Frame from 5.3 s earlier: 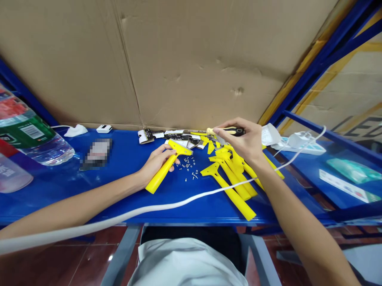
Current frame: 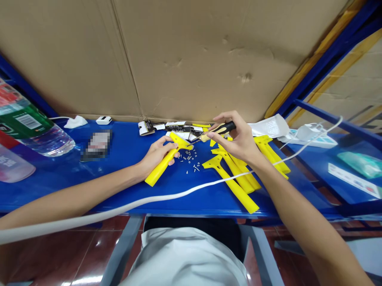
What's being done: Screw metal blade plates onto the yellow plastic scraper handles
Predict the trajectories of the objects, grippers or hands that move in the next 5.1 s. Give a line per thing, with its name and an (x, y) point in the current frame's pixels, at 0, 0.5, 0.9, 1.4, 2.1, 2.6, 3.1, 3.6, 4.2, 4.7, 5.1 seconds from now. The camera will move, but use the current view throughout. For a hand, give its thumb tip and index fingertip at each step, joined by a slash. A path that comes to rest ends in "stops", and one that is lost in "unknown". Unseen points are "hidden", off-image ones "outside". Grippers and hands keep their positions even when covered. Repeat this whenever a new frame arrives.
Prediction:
yellow scraper handle with blade plate: (168, 158) (167, 158) (167, 159) (167, 157) (167, 157) (167, 151) (168, 155) (171, 153) (176, 166) stops
black and yellow screwdriver: (215, 132) (215, 132) (213, 130) (215, 130) (217, 128) (215, 135) (214, 139) (218, 134) (233, 118) (224, 127) (223, 128)
left hand: (180, 145)/(174, 142) (181, 145)/(175, 142) (181, 145)/(176, 142) (181, 145)/(176, 142) (181, 144)/(176, 140) (178, 138)/(176, 133) (180, 141)/(179, 136) (182, 139)/(180, 133) (185, 152)/(182, 150) stops
right hand: (207, 138)/(214, 121) (207, 139)/(213, 123) (206, 140)/(215, 122) (204, 142)/(218, 119) (211, 134)/(221, 117) (202, 147)/(204, 135) (200, 153)/(200, 140) (198, 141)/(201, 136) (228, 118)/(235, 101) (216, 127)/(234, 117) (217, 127)/(232, 109)

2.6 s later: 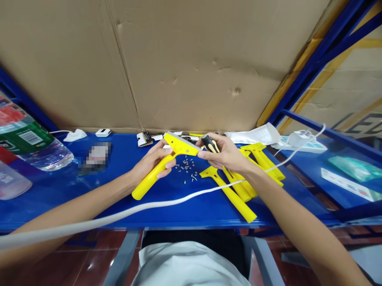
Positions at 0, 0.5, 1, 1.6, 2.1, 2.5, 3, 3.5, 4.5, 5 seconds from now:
yellow scraper handle with blade plate: (165, 162) (166, 166) (169, 164) (174, 176) (173, 176) stops
black and yellow screwdriver: (210, 146) (209, 149) (213, 145) (225, 130) (218, 139) (216, 140) (212, 140) (208, 139) (210, 140) (210, 142)
left hand: (175, 149)/(173, 145) (177, 153)/(176, 147) (179, 151)/(177, 145) (183, 162)/(180, 160) stops
right hand: (198, 157)/(200, 146) (197, 163)/(196, 150) (194, 152)/(197, 146) (219, 131)/(225, 115) (210, 139)/(226, 129) (210, 139)/(223, 122) (203, 148)/(212, 125) (204, 151)/(210, 125) (204, 153)/(212, 121) (202, 153)/(211, 124)

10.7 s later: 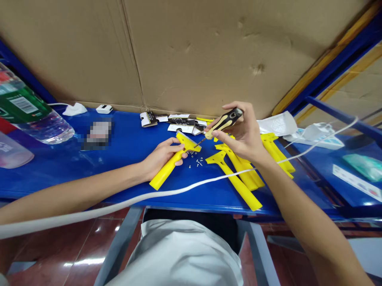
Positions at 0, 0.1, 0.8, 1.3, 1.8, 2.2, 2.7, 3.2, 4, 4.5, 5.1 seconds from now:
yellow scraper handle with blade plate: (174, 160) (174, 160) (172, 155) (171, 148) (172, 149) (172, 150) (173, 153) (177, 159) (179, 165) stops
black and yellow screwdriver: (220, 125) (221, 125) (252, 112) (209, 154) (206, 158) (207, 151) (236, 132) (234, 134) (212, 147) stops
left hand: (189, 148)/(184, 143) (189, 148)/(184, 143) (187, 141)/(183, 136) (183, 134)/(177, 130) (185, 136)/(179, 131) (184, 136)/(179, 132) (187, 140)/(184, 136) (193, 148)/(191, 143) (197, 153)/(195, 150) stops
right hand: (213, 136)/(221, 107) (212, 138)/(223, 109) (243, 112)/(258, 93) (205, 157)/(206, 158) (204, 162)/(204, 161) (203, 155)/(202, 153) (220, 126)/(217, 124) (217, 128)/(217, 127) (197, 149)/(197, 148) stops

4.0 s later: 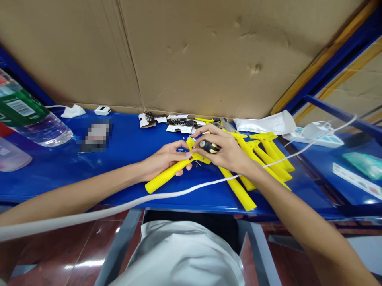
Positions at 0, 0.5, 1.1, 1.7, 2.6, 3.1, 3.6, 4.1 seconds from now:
black and yellow screwdriver: (210, 147) (209, 148) (209, 146) (209, 148) (251, 115) (244, 120) (226, 129) (224, 130)
right hand: (195, 150)/(196, 149) (194, 151)/(195, 151) (194, 151)/(195, 149) (195, 151)/(193, 150) (254, 109)/(271, 105) (248, 112)/(268, 109) (225, 126)/(244, 118) (216, 137)/(231, 119)

